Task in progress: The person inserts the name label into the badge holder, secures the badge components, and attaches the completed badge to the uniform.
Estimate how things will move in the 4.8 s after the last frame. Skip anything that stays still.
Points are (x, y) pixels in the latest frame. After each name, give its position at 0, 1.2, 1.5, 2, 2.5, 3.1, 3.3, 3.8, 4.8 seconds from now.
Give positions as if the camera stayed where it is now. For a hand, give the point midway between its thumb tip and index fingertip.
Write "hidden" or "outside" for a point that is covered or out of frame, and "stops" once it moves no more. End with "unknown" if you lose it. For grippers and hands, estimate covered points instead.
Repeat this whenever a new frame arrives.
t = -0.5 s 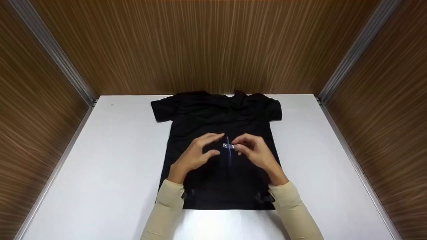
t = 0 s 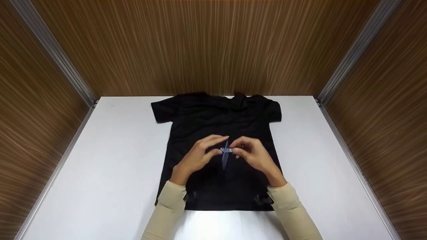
blue badge holder with metal clip: (225, 157) (222, 164) (221, 164) (219, 165) (217, 167) (216, 169) (216, 169) (213, 170) (223, 159)
left hand: (228, 143) (231, 156) (230, 159) (229, 160) (228, 159) (227, 160) (226, 160) (225, 159) (231, 153)
right hand: (235, 147) (232, 153) (231, 154) (230, 154) (232, 153) (231, 155) (230, 155) (230, 154) (233, 149)

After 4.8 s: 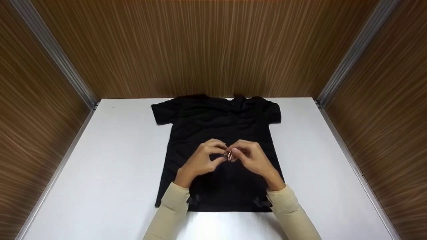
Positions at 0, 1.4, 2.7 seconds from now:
blue badge holder with metal clip: (222, 160) (226, 171) (225, 170)
left hand: (231, 155) (232, 149) (234, 147)

